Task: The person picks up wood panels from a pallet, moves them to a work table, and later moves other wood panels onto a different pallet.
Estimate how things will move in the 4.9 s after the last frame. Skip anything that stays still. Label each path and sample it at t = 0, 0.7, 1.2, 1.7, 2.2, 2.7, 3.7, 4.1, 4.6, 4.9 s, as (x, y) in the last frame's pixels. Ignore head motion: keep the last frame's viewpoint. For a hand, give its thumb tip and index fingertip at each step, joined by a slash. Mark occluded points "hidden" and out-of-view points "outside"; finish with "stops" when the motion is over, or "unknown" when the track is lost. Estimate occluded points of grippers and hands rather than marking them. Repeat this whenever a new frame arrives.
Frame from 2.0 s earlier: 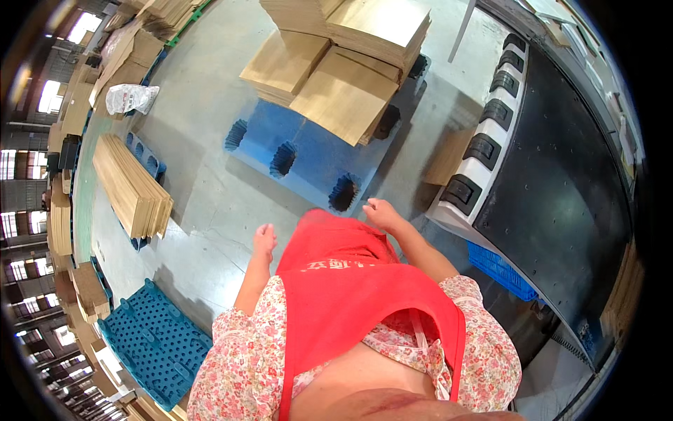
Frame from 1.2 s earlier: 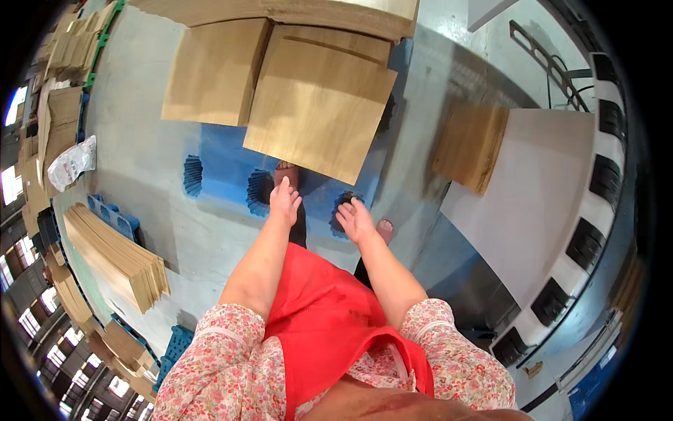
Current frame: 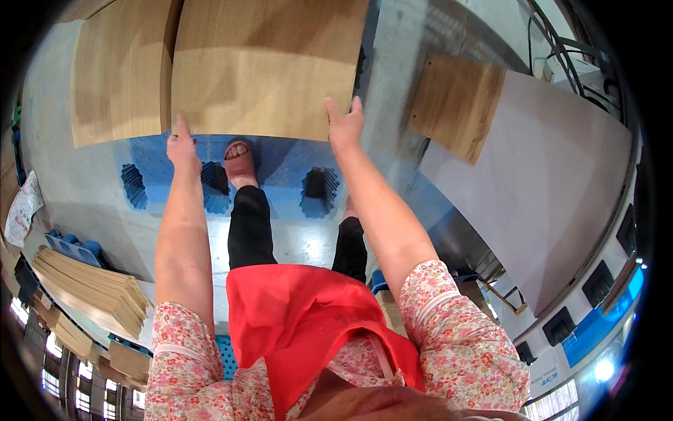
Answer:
bundle of light wood panels: (268, 63) (303, 99) (299, 261) hidden hidden hidden (581, 363) (591, 328) (596, 310) (594, 316)
left hand: (182, 117)/(186, 125) (233, 142)/(232, 139) (209, 297)/(198, 271) unknown
right hand: (325, 101)/(351, 97) (372, 127)/(373, 128) (367, 232)/(365, 219) (449, 404)/(429, 355) (549, 366)/(568, 330) (524, 388)/(522, 382) (554, 347)/(565, 329) (565, 316)/(566, 315) (574, 298)/(576, 300) (571, 308)/(570, 303)

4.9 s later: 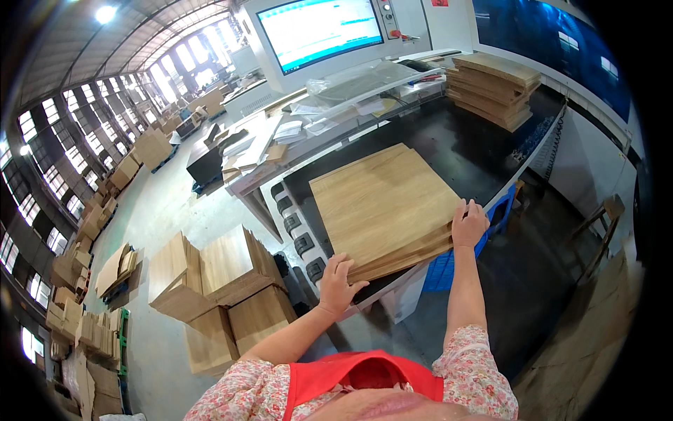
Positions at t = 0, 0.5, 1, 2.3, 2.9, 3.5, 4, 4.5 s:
bundle of light wood panels: (384, 207) (396, 215) stops
bundle of light wood panels: (263, 318) (263, 318) (263, 318) (251, 332) (259, 330) (274, 336) (268, 356) (184, 302)
left hand: (365, 283)/(352, 263) (363, 284)/(350, 271) (354, 288)/(341, 270) (253, 361)/(256, 367) (261, 364)/(258, 370) (273, 366)/(275, 373) (249, 389)/(251, 394) (134, 347)/(124, 337)
right hand: (462, 204)/(470, 202) (477, 223)/(481, 221) (499, 242)/(503, 236) (305, 324)/(311, 325) (306, 321)/(310, 323) (315, 322)/(321, 327) (314, 347)/(322, 352) (243, 306)/(243, 306)

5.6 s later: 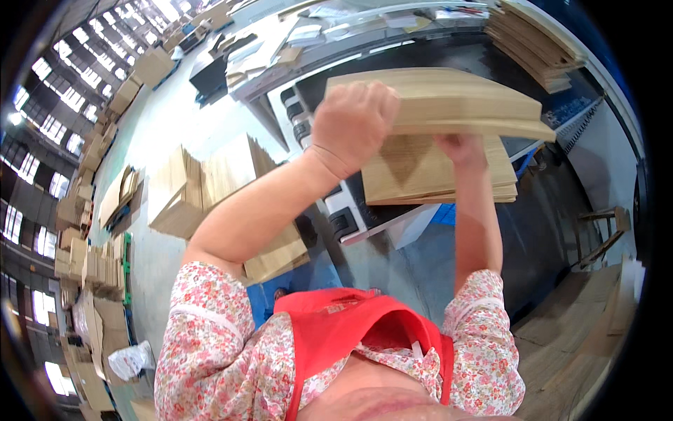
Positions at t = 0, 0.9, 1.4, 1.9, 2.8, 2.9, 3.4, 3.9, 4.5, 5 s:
bundle of light wood panels: (436, 102) (441, 141) stops
bundle of light wood panels: (276, 253) (276, 253) (276, 253) (278, 248) (280, 279) (274, 287) (191, 254) (181, 121) (341, 74) (406, 73)
left hand: (383, 114)/(389, 101) (279, 254)/(269, 250) (263, 265)/(251, 269) (267, 268)/(260, 276) (257, 301)/(261, 307) (248, 311)/(251, 316) (156, 314)/(150, 306) (72, 202)/(55, 175) outside (351, 34)/outside
right hand: (466, 105)/(451, 96) (355, 279)/(354, 285) (323, 247)/(330, 247) (307, 231)/(319, 231) (324, 267)/(334, 272) (319, 277)/(328, 281) (251, 242)/(259, 241) (314, 130)/(299, 119) (394, 139)/(361, 111) (467, 157)/(461, 137)

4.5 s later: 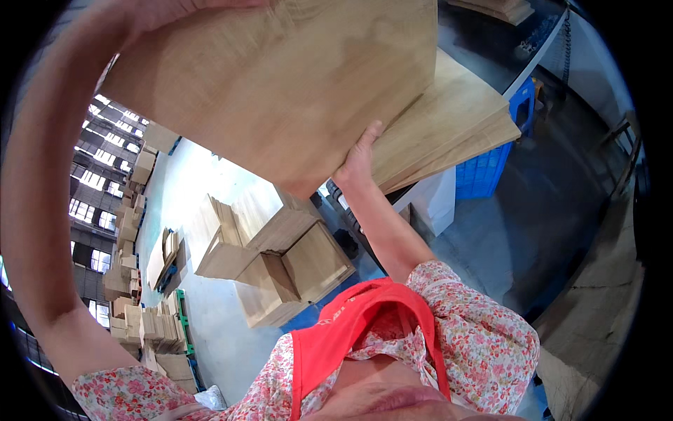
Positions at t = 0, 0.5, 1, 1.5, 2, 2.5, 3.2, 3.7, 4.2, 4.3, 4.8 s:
bundle of light wood panels: (294, 84) (345, 62) (408, 90) (412, 94) (407, 96) (422, 111) stops
bundle of light wood panels: (318, 263) (318, 263) (318, 263) (318, 263) (318, 263) (318, 263) (318, 263) (324, 268) (329, 268) stops
left hand: (263, 3)/outside (273, 52)/(252, 1) (389, 174)/(381, 117) (407, 202)/(404, 143) (410, 196)/(397, 148) (404, 207)/(388, 179) (319, 299)/(320, 305) (313, 302)/(315, 305) (329, 303)/(331, 306) (332, 301)/(332, 305) (327, 293)/(326, 299)
right hand: (376, 124)/(341, 111) (439, 109)/(433, 96) (571, 150)/(559, 125) (553, 153)/(560, 137) (502, 73)/(519, 68) (580, 122)/(575, 116) (391, 273)/(399, 270) (354, 249)/(362, 247) (362, 243)/(369, 240) stops

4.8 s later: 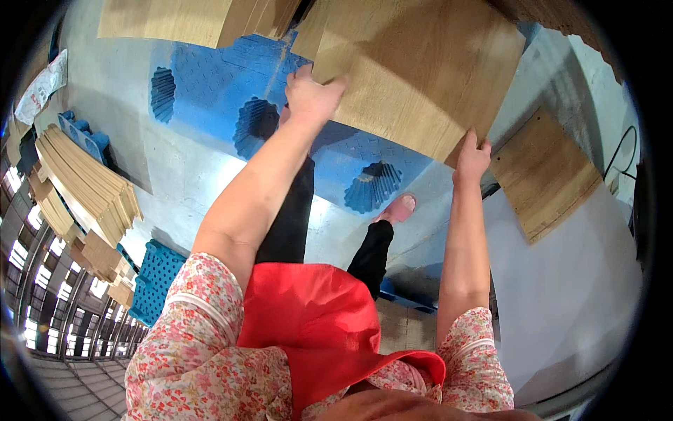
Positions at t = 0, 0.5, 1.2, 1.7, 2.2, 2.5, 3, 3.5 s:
bundle of light wood panels: (419, 72) (415, 165) hidden hidden hidden outside outside outside
left hand: (341, 77)/(321, 70) (302, 167)/(296, 149) unknown
right hand: (474, 129)/(476, 132) (463, 214)/(451, 212) outside unknown

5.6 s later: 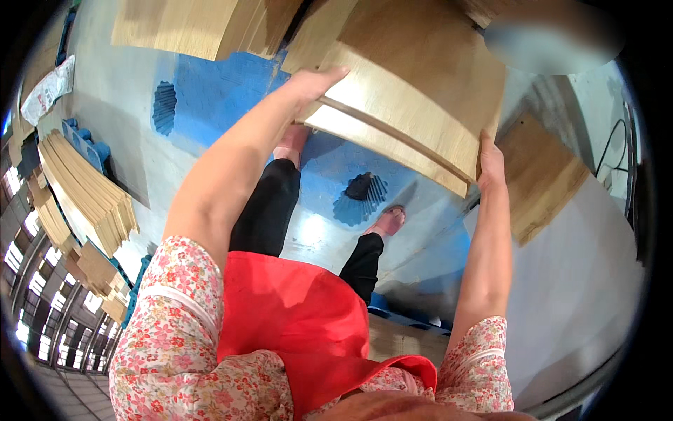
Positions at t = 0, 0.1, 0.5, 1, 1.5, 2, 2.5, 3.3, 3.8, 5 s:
bundle of light wood panels: (410, 89) (409, 112) (367, 232) hidden hidden hidden hidden hidden hidden hidden
bundle of light wood panels: hidden hidden (400, 110) (400, 110) (400, 110) (400, 110) (400, 110) (400, 110) (400, 110) (379, 61)
left hand: (348, 71)/(336, 83) (335, 100)/(331, 106) (217, 294)/(215, 250) unknown
right hand: (482, 130)/(472, 136) (479, 158)/(468, 161) (440, 276)/(430, 266) unknown

